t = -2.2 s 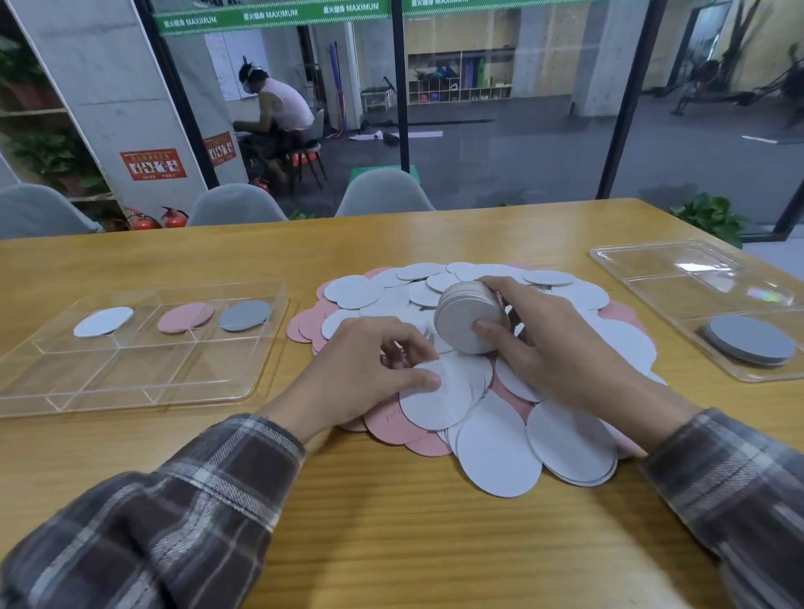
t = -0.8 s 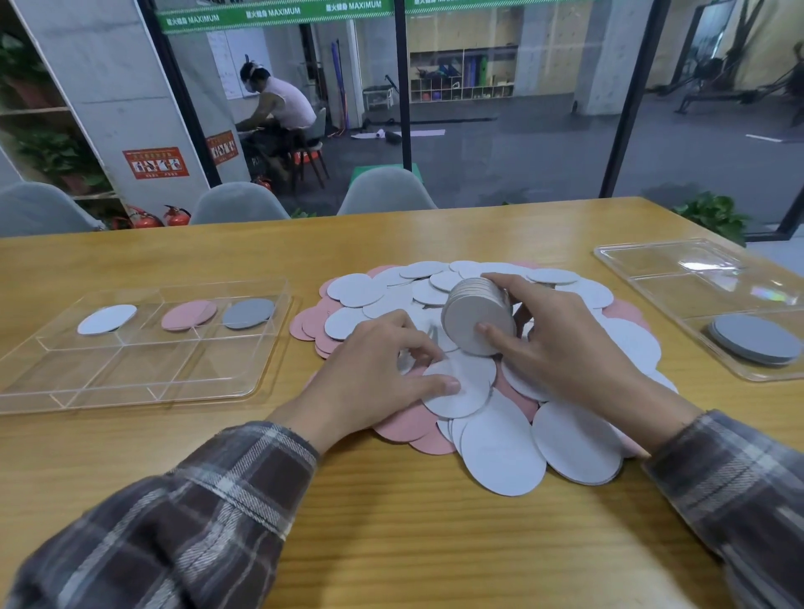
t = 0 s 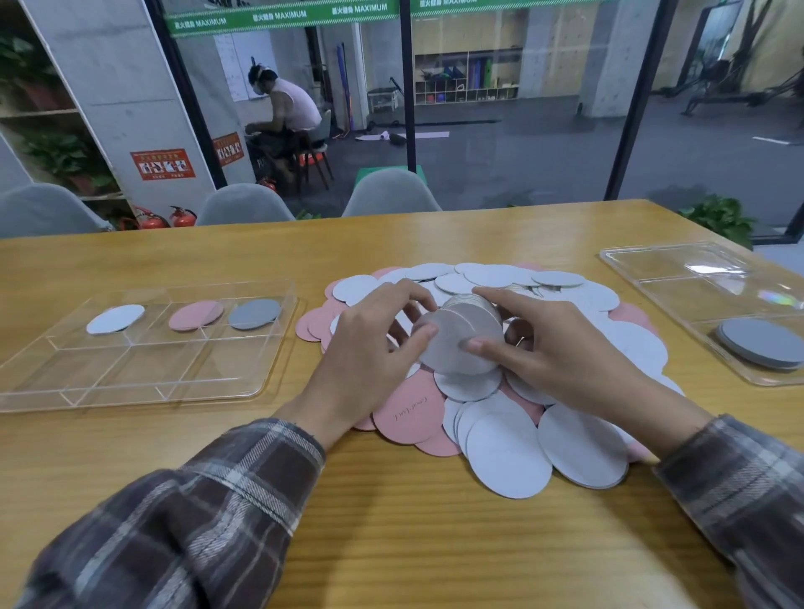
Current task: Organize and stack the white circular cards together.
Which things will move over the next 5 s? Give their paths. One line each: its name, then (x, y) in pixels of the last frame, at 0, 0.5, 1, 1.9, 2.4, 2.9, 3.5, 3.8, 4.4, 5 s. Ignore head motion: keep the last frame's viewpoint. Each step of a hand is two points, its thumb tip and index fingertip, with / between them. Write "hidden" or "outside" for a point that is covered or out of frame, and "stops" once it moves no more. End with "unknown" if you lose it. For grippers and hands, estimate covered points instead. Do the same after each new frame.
thick stack of white circular cards: (471, 326) (472, 328) (470, 332) (490, 313) (487, 310) (475, 320) (471, 326) (478, 323) (481, 314) (469, 326)
white circular card: (467, 377) (467, 377) (467, 377) (470, 381) (459, 350) (460, 335) hidden hidden hidden hidden
white circular card: hidden hidden hidden hidden (475, 414) (475, 414) (475, 414) (476, 415) (458, 362) (454, 342)
left hand: (431, 325)/(431, 312) (429, 324)/(428, 315) (439, 332)/(444, 305) (480, 405)/(468, 357) (437, 341)/(434, 337) (437, 337)/(423, 330) (454, 362)/(437, 362) (476, 408)/(471, 384) (443, 347)/(437, 337) (439, 327)/(429, 317)
right hand: (469, 341)/(469, 290) (469, 343)/(469, 294) (466, 350)/(467, 292) (492, 327)/(490, 274) (491, 326)/(491, 275) (474, 335)/(476, 287) (475, 342)/(479, 300) (479, 337)/(484, 285) (482, 330)/(485, 281) (466, 347)/(476, 287)

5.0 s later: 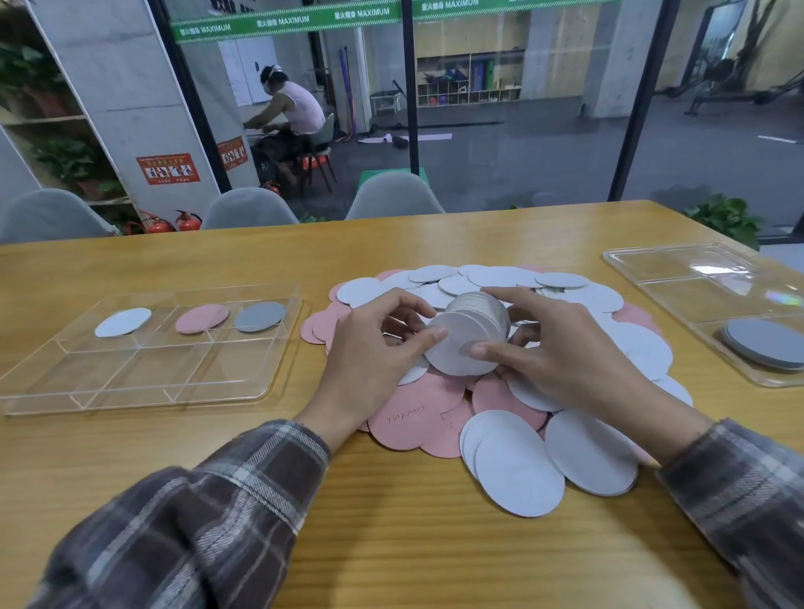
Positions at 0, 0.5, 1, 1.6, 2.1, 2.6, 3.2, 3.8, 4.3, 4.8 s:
thick stack of white circular cards: (472, 328) (479, 324) (481, 325) (485, 317) (477, 327) (485, 328) (477, 332) (485, 325) (487, 319) (476, 329)
white circular card: (520, 475) (520, 475) (507, 456) (453, 355) (449, 345) (443, 333) hidden hidden hidden hidden
white circular card: hidden hidden hidden (505, 453) (505, 453) (505, 453) (505, 453) (502, 450) (456, 368) (462, 347)
left hand: (443, 329)/(433, 319) (463, 352)/(447, 351) (494, 441)/(490, 409) (436, 339)/(444, 325) (441, 334)/(435, 318) (422, 325)/(434, 306) (453, 344)/(438, 331) (496, 439)/(474, 409) (445, 353)/(436, 346) (448, 334)/(431, 335)
right hand: (470, 349)/(479, 289) (473, 341)/(482, 290) (480, 338)/(486, 287) (485, 329)/(492, 288) (477, 345)/(481, 296) (478, 348)/(484, 294) (473, 356)/(482, 295) (483, 342)/(491, 287) (487, 335)/(494, 290) (470, 356)/(479, 301)

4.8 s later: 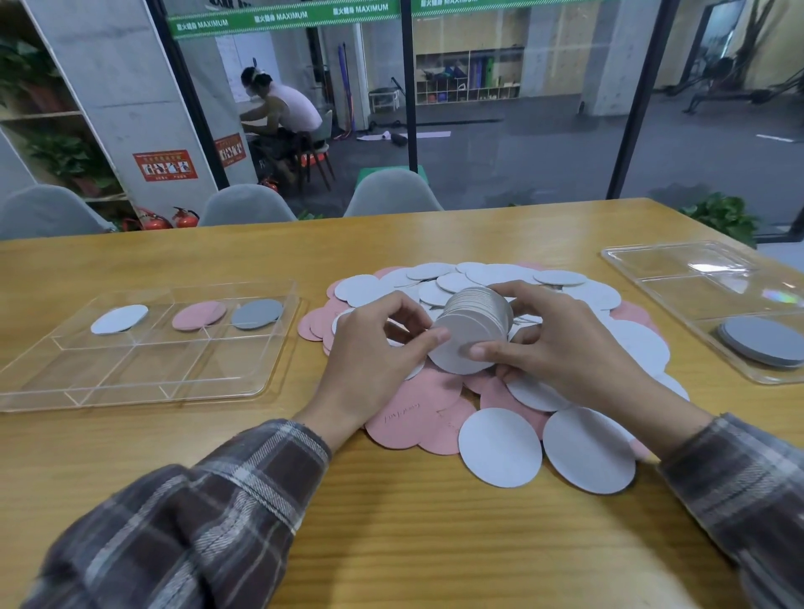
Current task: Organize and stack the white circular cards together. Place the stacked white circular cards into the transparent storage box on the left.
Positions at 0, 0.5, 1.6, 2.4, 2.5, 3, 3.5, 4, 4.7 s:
thick stack of white circular cards: (474, 326) (483, 321) (473, 326) (461, 333) (462, 333) (462, 338) (453, 337) (248, 296) (86, 289)
white circular card: (500, 447) (501, 447) (459, 344) hidden hidden hidden hidden hidden hidden
left hand: (446, 331)/(429, 332) (499, 422)/(464, 398) (435, 334)/(427, 331) (452, 352)/(430, 290) (448, 354)/(430, 288) (448, 343)/(437, 298) (436, 349)/(424, 322) (246, 295)/(246, 287) (72, 279)/(86, 294)
right hand: (468, 353)/(478, 298) (480, 336)/(492, 290) (467, 351)/(478, 297) (470, 349)/(486, 285) (475, 345)/(486, 282) (476, 341)/(474, 289) (471, 345)/(466, 308) (283, 290)/(283, 266) (117, 278)/(132, 296)

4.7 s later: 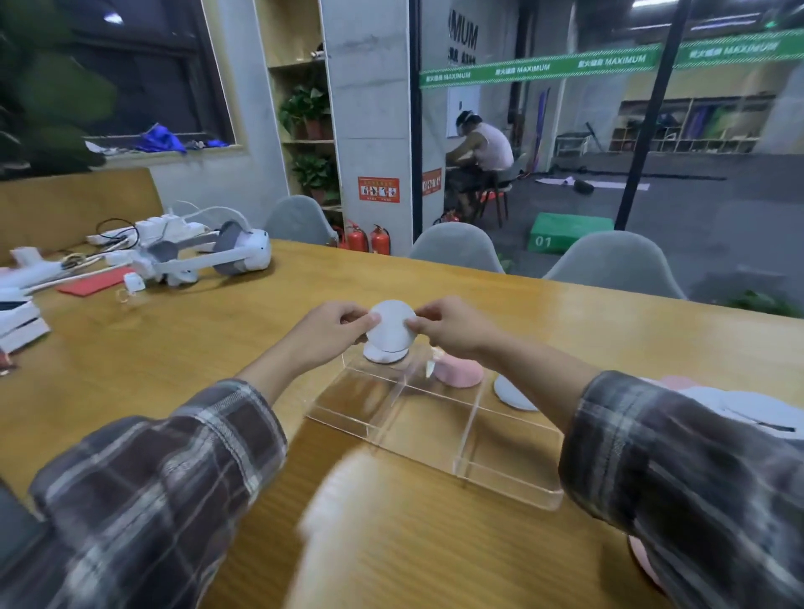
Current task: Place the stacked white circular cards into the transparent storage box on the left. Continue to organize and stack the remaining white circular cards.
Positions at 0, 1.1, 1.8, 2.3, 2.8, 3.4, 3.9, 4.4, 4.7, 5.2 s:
thick stack of white circular cards: (391, 326) (382, 340) (399, 350) (413, 358) stops
white circular card: hidden hidden hidden hidden hidden hidden (786, 543) outside outside hidden
left hand: (380, 313)/(379, 325) (372, 322)/(367, 321) (468, 327)/(463, 317) (748, 444)/(736, 426) outside outside outside/(765, 502) outside outside outside
right hand: (409, 319)/(412, 337) (398, 322)/(411, 349) (488, 338)/(489, 322) (794, 474)/(779, 433) outside outside outside outside outside outside

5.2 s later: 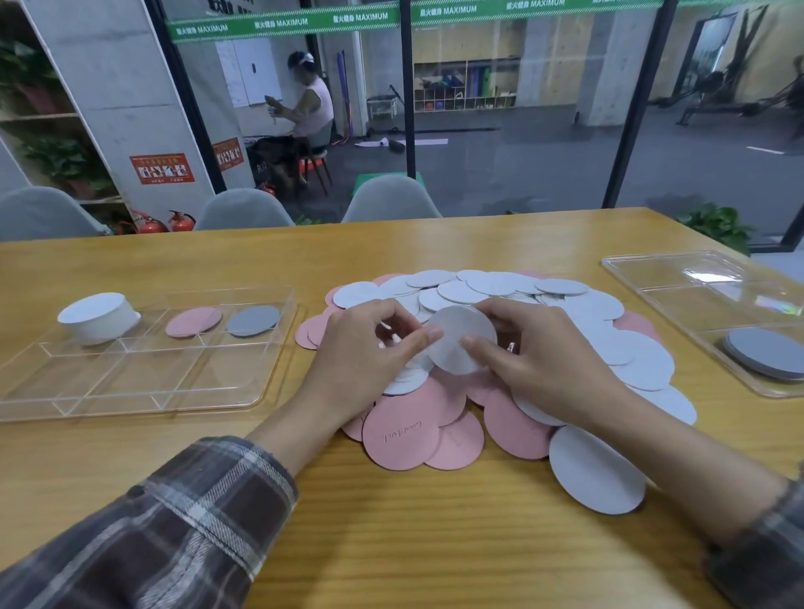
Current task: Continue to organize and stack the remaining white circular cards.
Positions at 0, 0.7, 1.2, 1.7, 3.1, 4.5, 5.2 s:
thin stack of white circular cards: (461, 339) (487, 320) (458, 340) (470, 333) (468, 330) (456, 340) (471, 342)
white circular card: hidden (433, 351) (453, 342) hidden hidden hidden hidden
white circular card: hidden hidden hidden (413, 357) (445, 340) hidden hidden
left hand: (435, 328)/(417, 336) (417, 343)/(423, 319) (436, 338)/(420, 329) (434, 346)/(409, 343) (419, 329)/(411, 326) (430, 336)/(413, 336) (409, 361)/(401, 350)
right hand: (466, 337)/(464, 330) (497, 315)/(488, 302) (461, 333)/(452, 323) (477, 328)/(467, 307) (478, 319)/(457, 314) (473, 320)/(450, 303) (476, 339)/(459, 290)

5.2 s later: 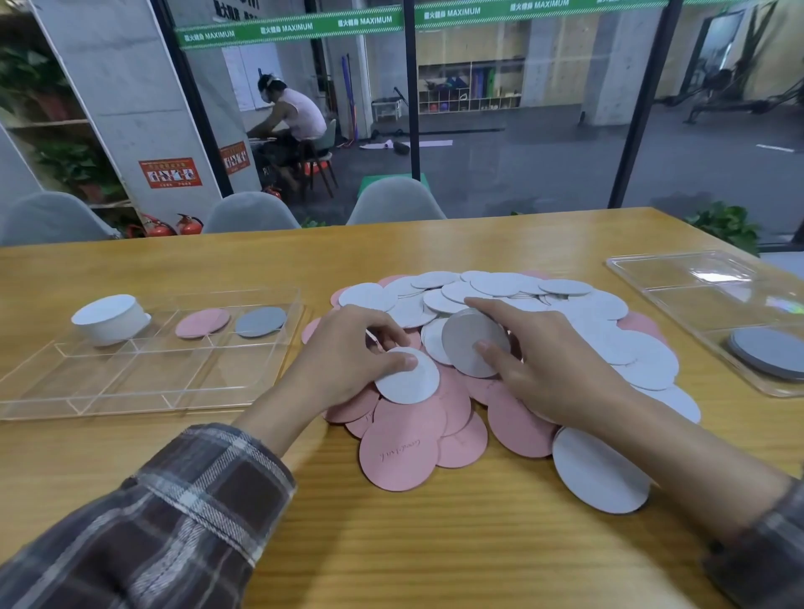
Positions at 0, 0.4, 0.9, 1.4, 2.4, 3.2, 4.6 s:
thin stack of white circular cards: (475, 342) (467, 344) (468, 340) (484, 327) (487, 324) (479, 329) (462, 348)
white circular card: (407, 375) (433, 356) hidden hidden hidden hidden hidden
white circular card: hidden hidden hidden hidden (418, 343) (436, 346) hidden
white circular card: hidden hidden hidden hidden (429, 373) (429, 373) (435, 358)
left hand: (413, 361)/(405, 350) (425, 336)/(416, 332) (424, 330)/(419, 325) (423, 347)/(411, 312) (438, 368)/(423, 331) (432, 337)/(428, 318) (429, 338)/(422, 325)
right hand: (479, 339)/(463, 291) (469, 343)/(453, 302) (476, 337)/(461, 302) (492, 324)/(478, 288) (498, 321)/(483, 287) (484, 327)/(469, 288) (465, 346)/(449, 314)

